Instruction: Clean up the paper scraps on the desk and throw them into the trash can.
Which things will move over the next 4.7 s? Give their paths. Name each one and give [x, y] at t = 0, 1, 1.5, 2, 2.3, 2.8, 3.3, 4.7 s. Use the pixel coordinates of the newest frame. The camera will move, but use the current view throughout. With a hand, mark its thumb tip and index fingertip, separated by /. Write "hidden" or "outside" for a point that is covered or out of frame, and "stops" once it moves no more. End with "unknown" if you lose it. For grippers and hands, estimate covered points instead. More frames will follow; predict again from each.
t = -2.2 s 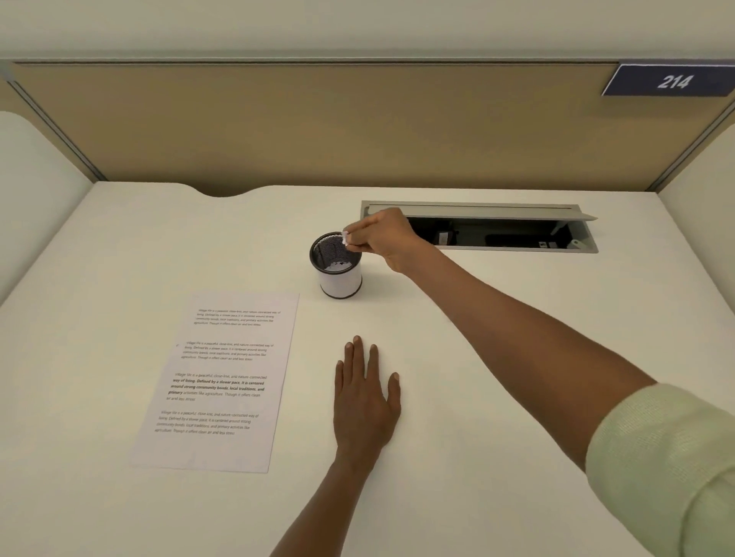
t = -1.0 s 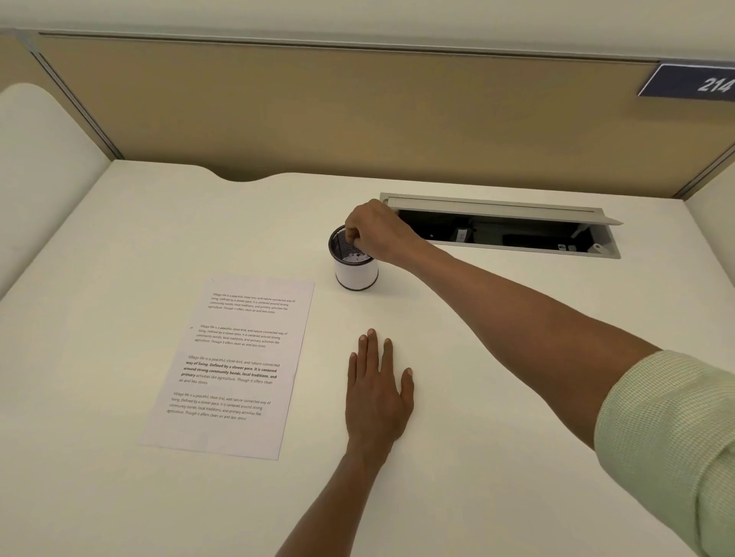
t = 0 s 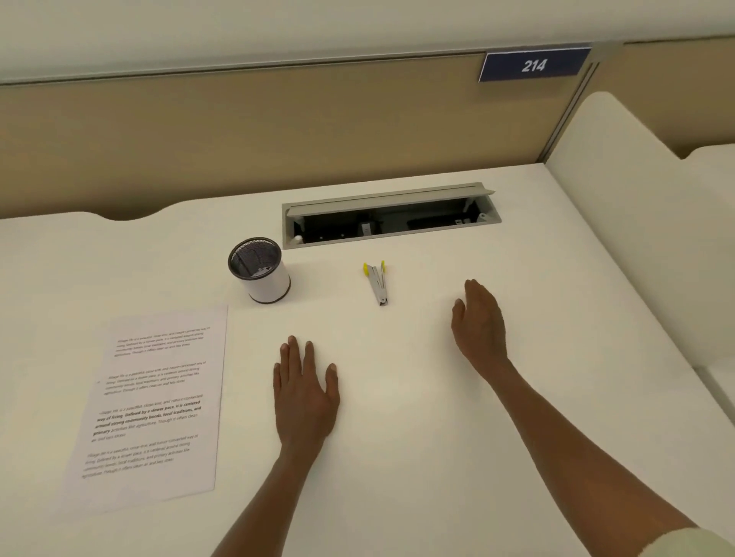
right hand: [463, 307]/[474, 289] [485, 296]/[482, 277] [489, 294]/[476, 290] [472, 263]/[495, 250] [436, 286]/[447, 261] [456, 314]/[456, 289] [486, 309]/[488, 289] [490, 311]/[487, 315]

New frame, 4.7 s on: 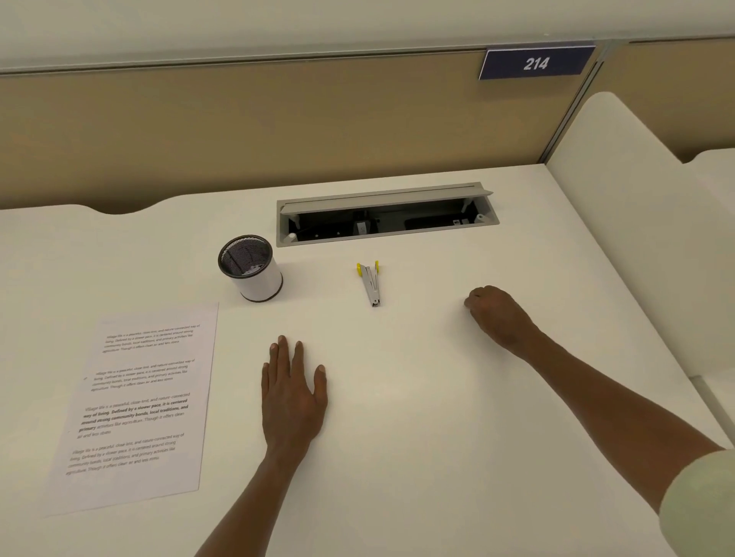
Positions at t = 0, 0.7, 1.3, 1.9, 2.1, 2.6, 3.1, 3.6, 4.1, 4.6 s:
small white paper scraps: [466, 303] [472, 290] [325, 249] [255, 254] hidden hidden hidden hidden hidden hidden
right hand: [484, 314]/[481, 318] [477, 291]/[477, 286] [327, 250]/[322, 246] [254, 244]/[246, 251] [255, 243]/[241, 255] [255, 243]/[242, 259] [255, 248]/[247, 258] [249, 249]/[242, 255] [364, 270]/[359, 265] [466, 314]/[482, 297]

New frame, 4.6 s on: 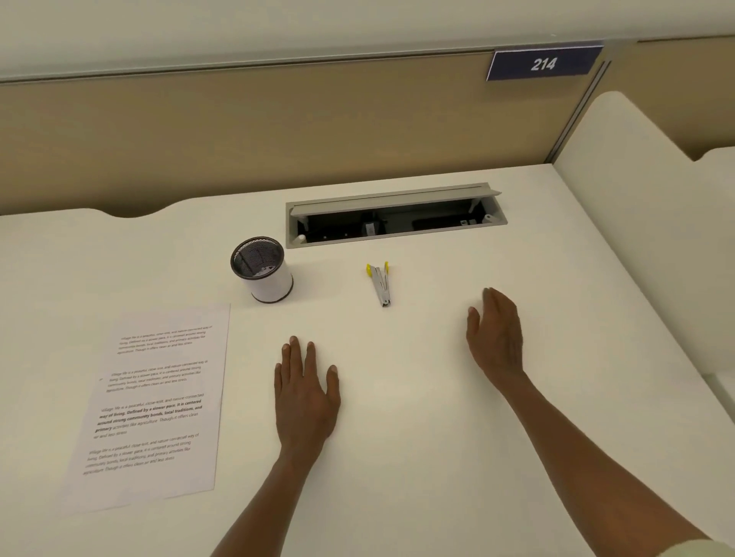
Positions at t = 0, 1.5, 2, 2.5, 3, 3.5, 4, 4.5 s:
tiny white paper bits: hidden [473, 304] [477, 304] [480, 302] [484, 300] [379, 270] [248, 250] hidden
right hand: [476, 313]/[492, 297] [486, 308]/[492, 314] [499, 311]/[487, 311] [495, 305]/[484, 306] [487, 303]/[483, 296] [388, 274]/[384, 266] [271, 251]/[262, 251] [266, 246]/[253, 257]

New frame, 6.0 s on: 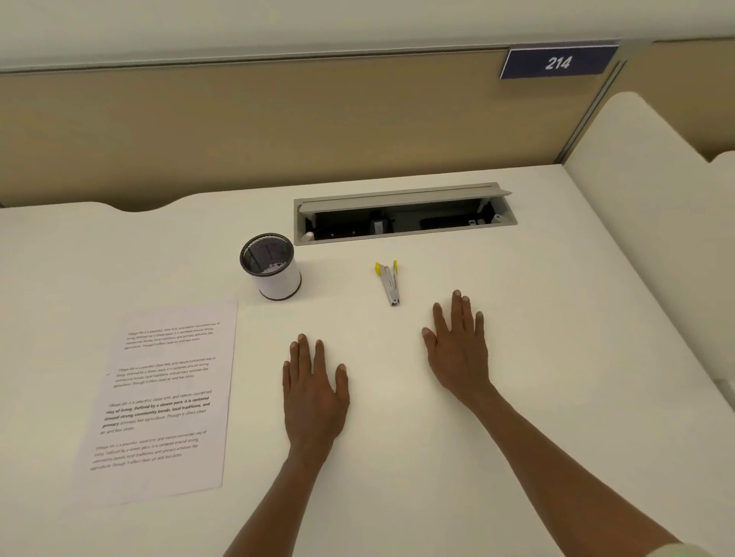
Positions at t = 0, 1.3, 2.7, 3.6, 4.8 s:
tiny white paper fleck: hidden [504, 307] [502, 297] [318, 241] hidden
right hand: [433, 330]/[443, 309] [506, 312]/[508, 303] [504, 304]/[499, 302] [318, 245]/[319, 251] [281, 243]/[273, 255]

